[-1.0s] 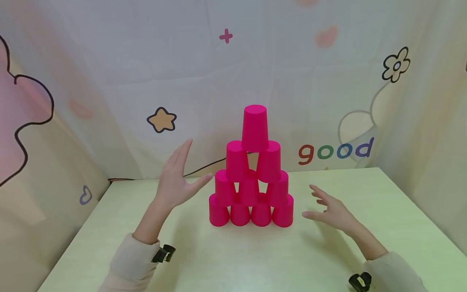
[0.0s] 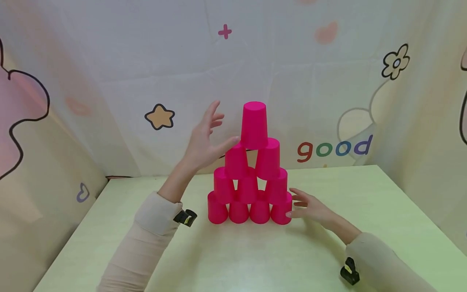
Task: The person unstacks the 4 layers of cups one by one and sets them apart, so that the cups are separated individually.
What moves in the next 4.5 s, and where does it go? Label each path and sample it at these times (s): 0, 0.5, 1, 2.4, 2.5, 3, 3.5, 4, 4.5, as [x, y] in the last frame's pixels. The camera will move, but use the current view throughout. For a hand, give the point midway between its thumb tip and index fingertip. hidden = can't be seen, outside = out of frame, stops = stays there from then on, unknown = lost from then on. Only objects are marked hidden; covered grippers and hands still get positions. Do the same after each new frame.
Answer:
pink plastic cup: [254, 125] [254, 125] [255, 125] [230, 123] [224, 125] [201, 140] [188, 163] [176, 181] [169, 197]
left hand: [232, 121] [246, 117] [254, 116] [229, 119] [223, 120] [201, 135] [189, 156] [179, 174] [173, 188]
right hand: [287, 196] [280, 203] stops

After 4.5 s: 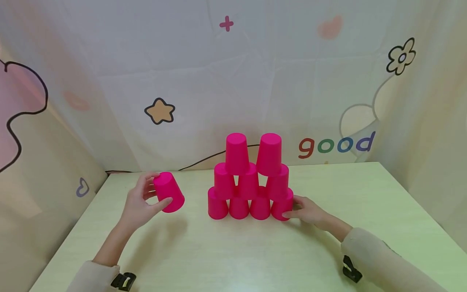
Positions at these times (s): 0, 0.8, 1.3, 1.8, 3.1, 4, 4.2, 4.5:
pink plastic cup: [169, 192] [177, 207] stops
left hand: [173, 184] [183, 198] [183, 197] [186, 174] [226, 150] [241, 150] [239, 149] [233, 149]

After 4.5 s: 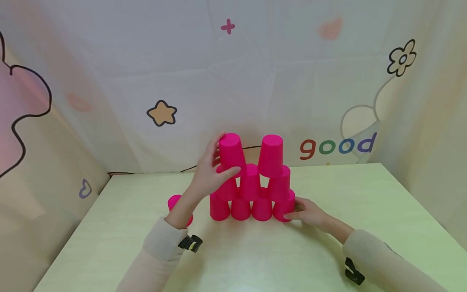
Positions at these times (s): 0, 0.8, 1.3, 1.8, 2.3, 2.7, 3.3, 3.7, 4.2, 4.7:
pink plastic cup: [232, 154] [194, 165] [172, 172] [154, 182] [145, 192] [146, 201] [157, 214] stops
left hand: [235, 151] [199, 160] [178, 166] [162, 175] [153, 183] [154, 191] [165, 204] [166, 203] [164, 191] [172, 178]

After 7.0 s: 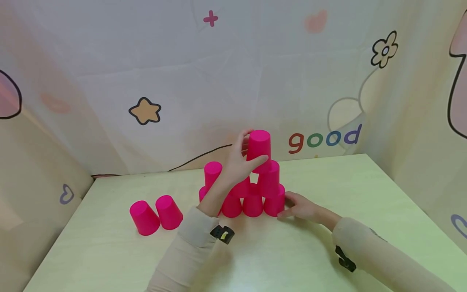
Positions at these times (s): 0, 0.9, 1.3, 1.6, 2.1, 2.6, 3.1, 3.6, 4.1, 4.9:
pink plastic cup: [259, 151] [228, 154] [198, 161] [179, 169] [147, 180] [121, 190] [101, 200] [96, 213] [109, 222] [118, 222]
left hand: [260, 144] [230, 147] [202, 153] [183, 162] [153, 170] [129, 179] [111, 188] [108, 201] [119, 212] [129, 207]

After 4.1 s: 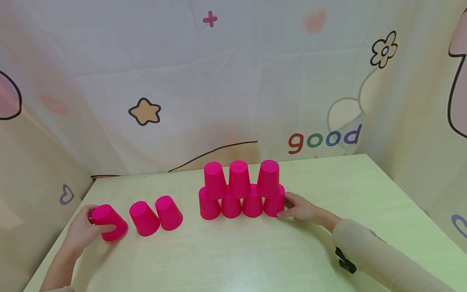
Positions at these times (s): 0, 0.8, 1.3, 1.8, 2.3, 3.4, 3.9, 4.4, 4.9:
pink plastic cup: [215, 181] [215, 181] [215, 181] [215, 181] [215, 181] [186, 179] [139, 183] [91, 202] [72, 221]
left hand: [119, 212] [129, 207] [139, 182] [185, 167] [214, 165] [194, 168] [150, 170] [106, 185] [89, 201]

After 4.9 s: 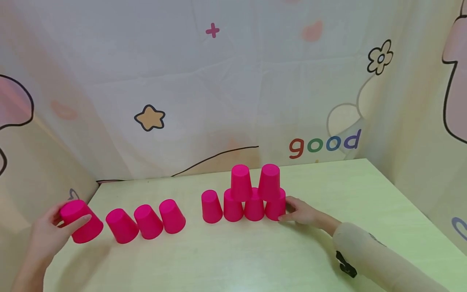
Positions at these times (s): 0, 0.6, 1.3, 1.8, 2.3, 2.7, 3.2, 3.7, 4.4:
pink plastic cup: [82, 221] [93, 228] [105, 228] stops
left hand: [95, 204] [105, 213] [115, 215] [115, 193] [144, 177] [174, 166] [205, 167] [234, 170] [245, 173]

